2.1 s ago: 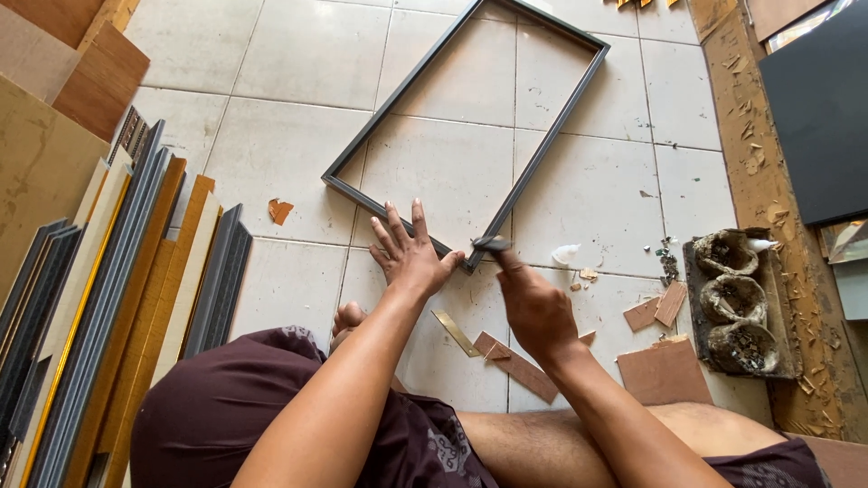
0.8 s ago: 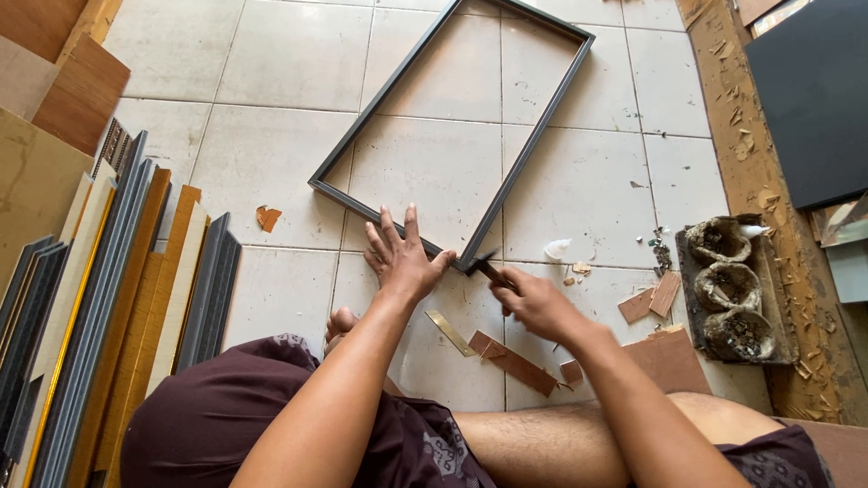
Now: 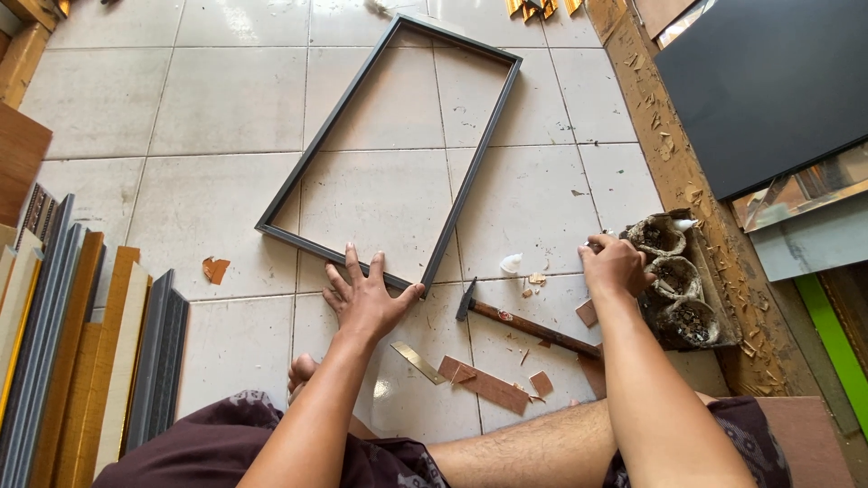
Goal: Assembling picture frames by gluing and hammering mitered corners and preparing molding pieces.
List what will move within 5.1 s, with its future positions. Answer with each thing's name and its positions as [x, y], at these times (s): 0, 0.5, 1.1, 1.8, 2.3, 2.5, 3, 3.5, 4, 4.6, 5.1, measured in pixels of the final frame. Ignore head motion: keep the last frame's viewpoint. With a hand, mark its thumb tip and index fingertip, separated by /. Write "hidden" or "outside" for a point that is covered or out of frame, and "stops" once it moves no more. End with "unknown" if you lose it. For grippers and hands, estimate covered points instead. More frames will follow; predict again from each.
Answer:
small wooden-handled hammer: [522, 325] [522, 325] [522, 325] [522, 325] [522, 325] [492, 321] [442, 319] [449, 328] [441, 316] [447, 327] [444, 323]
left hand: [420, 288]/[382, 257] [418, 287]/[382, 255] [416, 284]/[381, 254] [413, 282]/[383, 255] [409, 278]/[375, 246] [415, 280]/[368, 240] [419, 282]/[350, 239] [417, 282]/[347, 239] stops
right hand: [584, 249]/[590, 242] [472, 245]/[471, 232] [427, 290]/[419, 259] [428, 291]/[422, 259] [504, 314]/[505, 297] [493, 319]/[502, 310] [460, 297]/[442, 267] [446, 307]/[429, 277] [447, 302]/[434, 270] [442, 308]/[425, 279] [442, 303]/[428, 276]

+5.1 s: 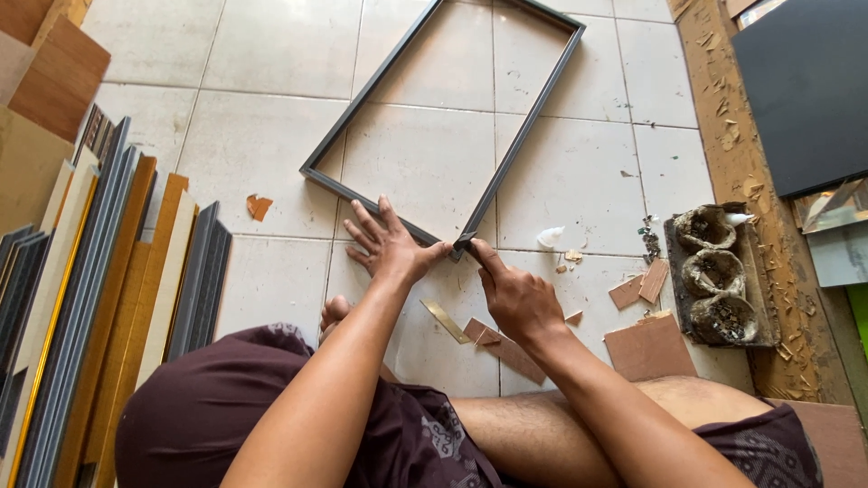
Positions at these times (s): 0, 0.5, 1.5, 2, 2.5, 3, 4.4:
small wooden-handled hammer: [505, 285] [527, 294] [523, 322] stops
black and gold rectangular picture frame: [445, 115] [429, 109] [429, 109] [404, 116] [186, 31] outside hidden
left hand: [448, 249]/[383, 199] [445, 251]/[438, 203] [458, 250]/[442, 193] [432, 249]/[400, 207] [256, 234]/[233, 233] outside unknown
right hand: [481, 272]/[469, 243] [492, 278]/[511, 297] [508, 257]/[503, 257] [438, 217]/[444, 183] [330, 153]/[356, 161] [264, 177]/[295, 256] outside

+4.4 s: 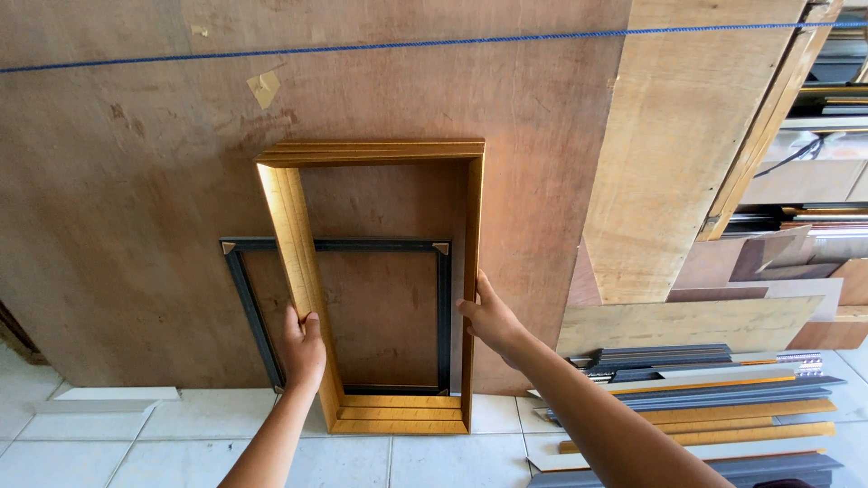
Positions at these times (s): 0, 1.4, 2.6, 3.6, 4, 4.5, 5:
black and gold rectangular picture frame: [384, 287] [564, 290] stops
long gold and black molding strip: hidden [635, 372] [678, 414] [708, 419] [757, 424] [723, 428] [695, 404]
left hand: [317, 319]/[303, 299] [582, 396]/[582, 394] [608, 417]/[609, 406] [637, 407]/[642, 407] [625, 413]/[649, 414] [619, 430]/[638, 411] [606, 389]/[606, 391]
right hand: [458, 306]/[476, 270] [641, 413]/[631, 418] [624, 410]/[646, 440] [638, 408]/[651, 422] [663, 422]/[703, 438] [653, 424]/[682, 444] [622, 407]/[647, 422]

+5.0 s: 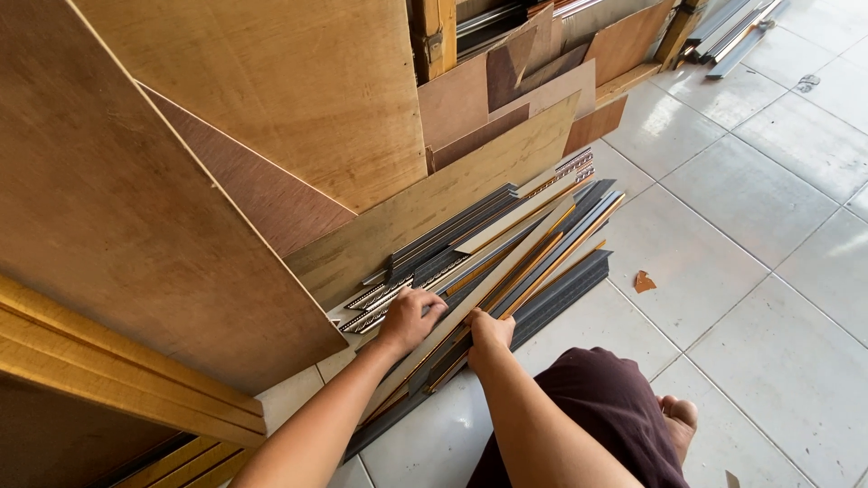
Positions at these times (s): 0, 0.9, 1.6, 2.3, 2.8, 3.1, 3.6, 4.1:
long gold and black molding strip: [532, 285] [541, 284] [575, 251] [583, 274] [586, 290] [575, 251] [562, 257] [629, 241]
bunch of short gold molding pieces: hidden hidden [523, 257] [550, 268] [561, 280] [544, 243] [539, 251] [600, 242]
left hand: [441, 308]/[443, 309] [459, 288]/[470, 273] [480, 289]/[480, 293] [469, 346]/[507, 314] [472, 308]/[495, 279] [469, 317]/[486, 278] [472, 269]/[486, 240] [605, 218]/[600, 241]
right hand: [464, 317]/[495, 315] [477, 306]/[504, 315] [515, 267]/[512, 269] [506, 297]/[540, 303] [508, 309]/[550, 328] [500, 285]/[524, 286] [495, 280]/[519, 279] [587, 234]/[587, 241]

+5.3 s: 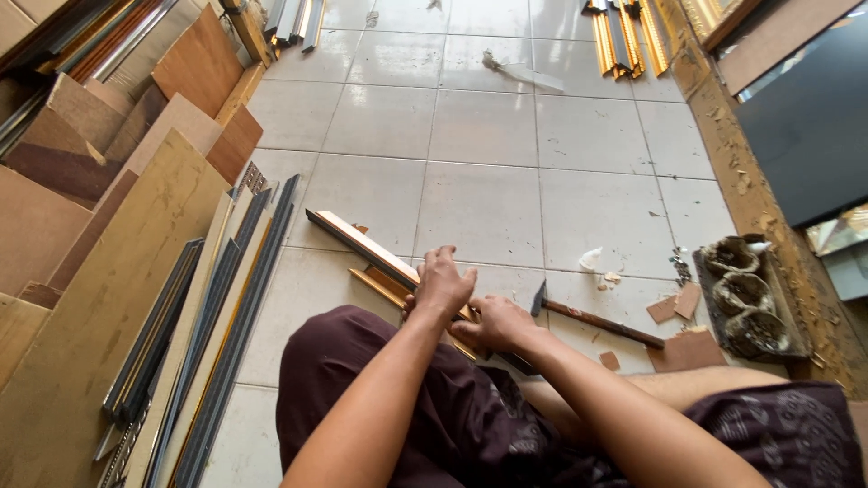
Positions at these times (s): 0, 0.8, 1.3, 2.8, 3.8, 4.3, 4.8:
long gold and black molding strip: [400, 271] [419, 250] [429, 238] [432, 233] [432, 226] [434, 227] [425, 227]
long gold and black molding strip: [393, 278] [417, 287] stops
left hand: [474, 271]/[454, 251] [501, 299]/[476, 294] [477, 292]/[465, 289] [486, 296]/[469, 282] stops
right hand: [461, 329]/[472, 314] [518, 298]/[511, 286] [508, 316]/[509, 296] [514, 298]/[516, 279] [507, 313]/[504, 297] [512, 314]/[506, 291] [500, 304]/[506, 285]

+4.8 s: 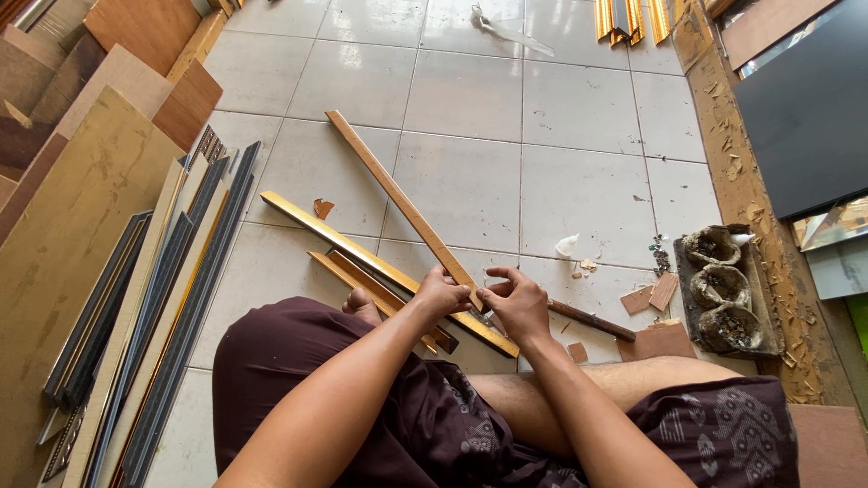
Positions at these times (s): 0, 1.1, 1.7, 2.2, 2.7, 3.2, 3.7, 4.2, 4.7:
long gold and black molding strip: [387, 271] [387, 271] [387, 271] [387, 271] [387, 271] [387, 271] [387, 271] [387, 271] [379, 241]
clear protective film strip: hidden hidden hidden hidden hidden [467, 269] [411, 193] [395, 203] [400, 209]
left hand: [467, 287]/[452, 273] [464, 285]/[447, 270] [464, 286]/[446, 271] [465, 287]/[447, 271] [469, 293]/[450, 276] [452, 246]/[468, 265] [455, 253]/[461, 229] [441, 264]/[448, 264] [454, 283]/[456, 290]
right hand: [479, 294]/[487, 274] [482, 287]/[492, 276] [485, 289]/[494, 264] [484, 290]/[489, 269] [486, 297]/[496, 278] [486, 277]/[501, 265] [475, 305]/[470, 282] [477, 308]/[479, 292] [490, 294]/[486, 281]

